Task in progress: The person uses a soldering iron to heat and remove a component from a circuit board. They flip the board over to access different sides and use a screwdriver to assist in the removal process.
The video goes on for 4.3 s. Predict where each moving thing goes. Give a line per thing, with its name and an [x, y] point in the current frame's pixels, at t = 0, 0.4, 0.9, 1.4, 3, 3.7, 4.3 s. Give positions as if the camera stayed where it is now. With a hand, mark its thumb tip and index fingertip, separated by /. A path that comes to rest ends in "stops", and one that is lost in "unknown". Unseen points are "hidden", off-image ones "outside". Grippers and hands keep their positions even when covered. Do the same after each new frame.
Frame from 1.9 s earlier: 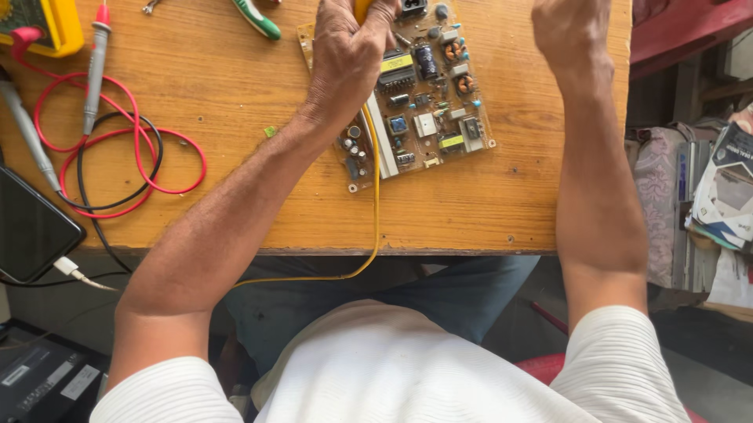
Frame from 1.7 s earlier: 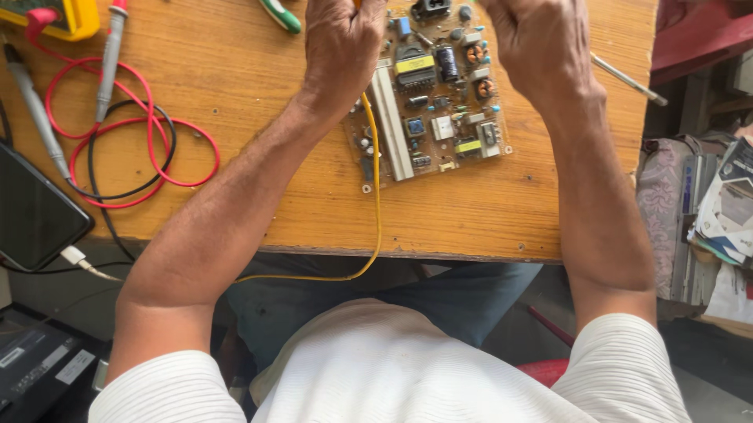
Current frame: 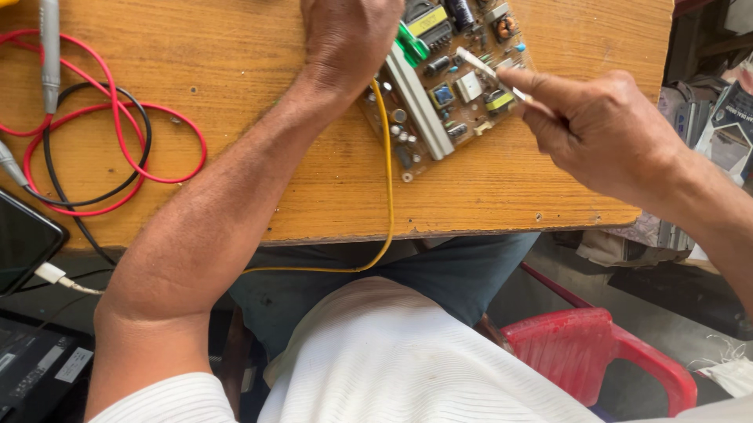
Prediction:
yellow soldering iron: hidden hidden hidden hidden hidden [438, 23] outside
long green-handled screwdriver: [524, 96] [565, 163] [572, 172] [580, 178] [537, 259] [479, 108] [612, 143]
left hand: outside/[392, 1] [396, 6]/[397, 27] [421, 12]/[413, 34] [431, 18]/[423, 41] [432, 60]/[424, 67] [469, 6]/[464, 51] outside
right hand: [528, 112]/[502, 71] [513, 139]/[493, 106] [508, 140]/[495, 111] [505, 142]/[498, 120] [481, 201]/[469, 174] [633, 67]/[631, 56] [593, 143]/[591, 118]

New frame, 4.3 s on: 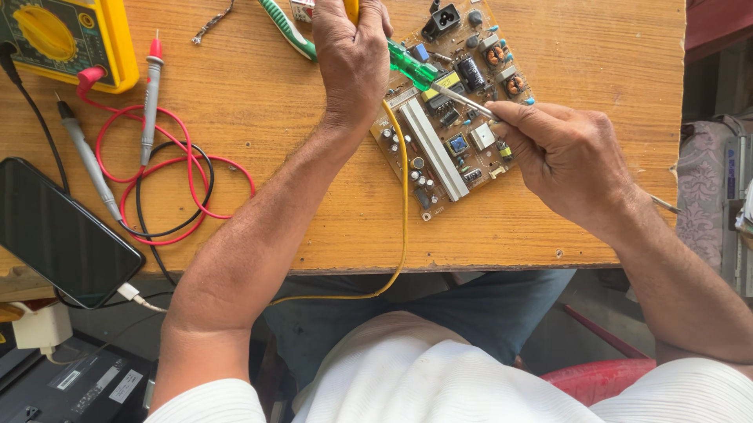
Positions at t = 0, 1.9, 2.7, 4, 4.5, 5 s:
circuit board: [442, 110] [442, 110] [430, 120] [417, 125] [418, 131] [428, 109]
yellow soldering iron: [352, 9] [490, 26] [626, 62] [571, 82] [575, 79] [604, 61]
long green-handled screwdriver: [518, 127] hidden [732, 67] stops
left hand: outside/[372, 6] [498, 42]/[487, 45] [494, 124]/[501, 100] [508, 97]/[495, 93] [493, 123]/[482, 92] [497, 92]/[488, 71]
right hand: [498, 125]/[491, 105] [568, 44]/[582, 22] [603, 32]/[601, 30] [547, 58]/[557, 37] [553, 49]/[557, 40] [593, 21]/[590, 26]

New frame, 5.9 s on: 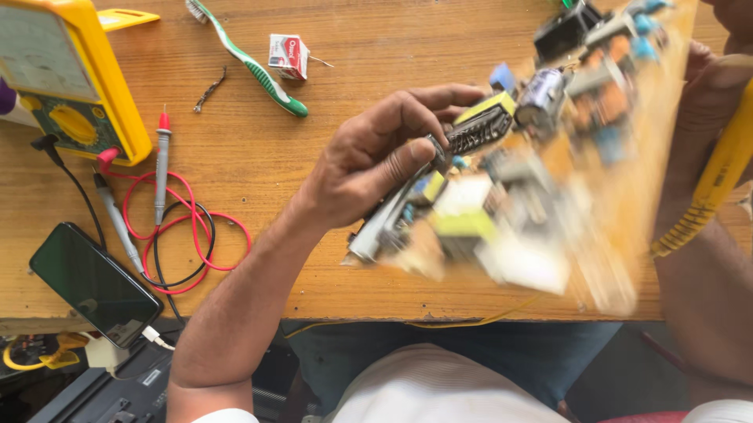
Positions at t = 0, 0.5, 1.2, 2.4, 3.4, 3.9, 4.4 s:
circuit board: [529, 159] [388, 113] [353, 109] [333, 103] [336, 100] [323, 95] [315, 101]
yellow soldering iron: [732, 147] [569, 89] [601, 94] [489, 106] [475, 113] [460, 145] [426, 185]
left hand: [420, 147]/[433, 142] [365, 100]/[386, 95] [331, 82]/[376, 86] [298, 62]/[352, 75] [302, 75]/[324, 57] [294, 78]/[323, 67] [278, 88]/[319, 73]
right hand: [707, 81]/[679, 47] [531, 95]/[547, 65] [688, 90]/[594, 81] [516, 86]/[485, 104] [494, 102]/[466, 99] [472, 145]/[460, 119] [426, 193]/[424, 163]

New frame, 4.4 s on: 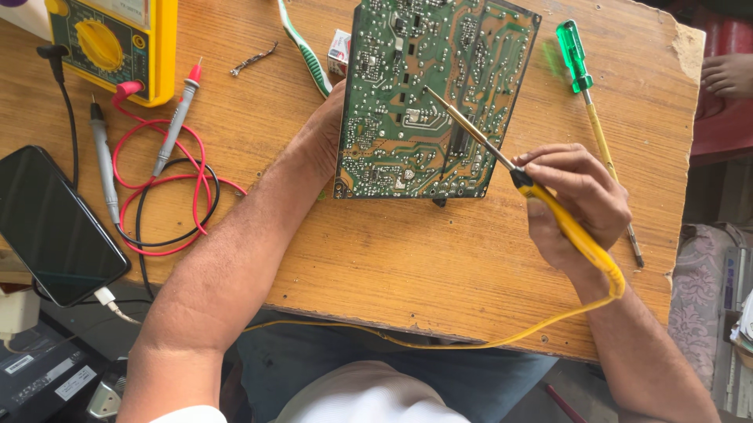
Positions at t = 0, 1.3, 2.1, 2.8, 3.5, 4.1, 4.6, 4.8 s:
circuit board: [431, 100] hidden hidden hidden hidden hidden [410, 120] [409, 118]
yellow soldering iron: [529, 188] [544, 193] [547, 153] [541, 151] [536, 157] [534, 171] [540, 164] [541, 162]
right hand: [529, 194]/[532, 170] [547, 192]/[543, 178] [574, 144]/[540, 152] [567, 141]/[534, 151] [558, 149]/[532, 152] [552, 167]/[535, 163] [561, 157]/[537, 158] [561, 155]/[538, 152]

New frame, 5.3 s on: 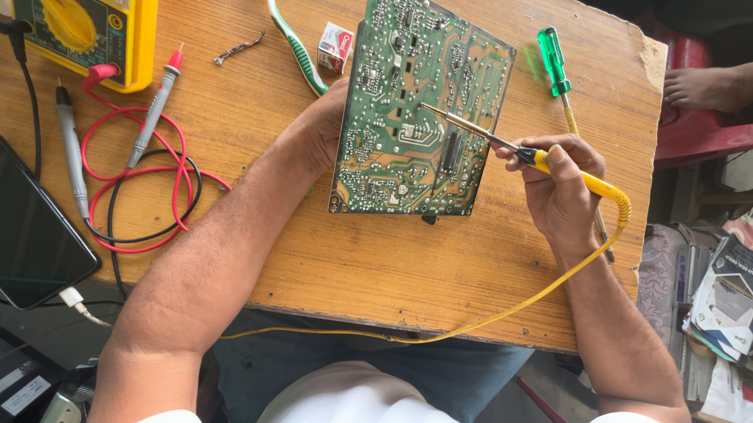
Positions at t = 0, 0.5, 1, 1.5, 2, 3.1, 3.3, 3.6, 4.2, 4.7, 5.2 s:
circuit board: [421, 115] [416, 126] [412, 128] [415, 134] [437, 130] [436, 130] [435, 131] [433, 132] [430, 138] stops
yellow soldering iron: [535, 157] [537, 163] [541, 171] [549, 172] [567, 170] [547, 158] [547, 157] [545, 158] [550, 164] [554, 167] [559, 170]
left hand: [410, 90]/[433, 79] [415, 99]/[430, 100] [411, 98]/[423, 98] [407, 109]/[422, 107] [403, 125]/[428, 92] [409, 113]/[425, 101] [407, 117]/[424, 104] [408, 121]/[423, 106] [407, 124]/[425, 108] [407, 125]/[425, 106] [412, 114]/[429, 89]
right hand: [554, 151]/[533, 147] [556, 153]/[534, 151] [557, 165]/[539, 154] [569, 166]/[547, 163] [591, 164]/[562, 164] [569, 147]/[542, 157] [567, 145]/[539, 156] [563, 145]/[536, 157] [571, 154]/[544, 160] [576, 157]/[549, 162] [582, 165]/[559, 161]

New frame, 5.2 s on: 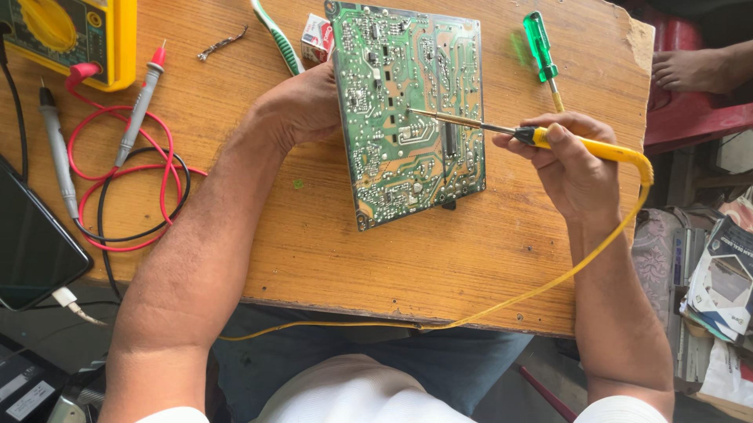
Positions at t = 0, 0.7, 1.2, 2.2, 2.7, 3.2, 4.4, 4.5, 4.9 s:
circuit board: [411, 114] [416, 98] [420, 94] [424, 95] [422, 97] [380, 145] [355, 153] stops
yellow soldering iron: [537, 137] [523, 175] [524, 176] [519, 180] [521, 173] [711, 227] [456, 241] stops
left hand: [391, 89]/[407, 65] [391, 51]/[403, 47] [346, 6]/[382, 26] outside/[390, 3] outside/[393, 10] outside/[374, 28] [332, 29]/[358, 57] [332, 30]/[358, 58] [336, 35]/[359, 61]
right hand: [558, 130]/[536, 129] [512, 172]/[519, 150] [512, 177]/[523, 156] [510, 179]/[519, 159] [521, 170]/[519, 154] [691, 182]/[686, 156] [452, 238]/[457, 224] [451, 239]/[456, 226] [447, 240]/[451, 229]

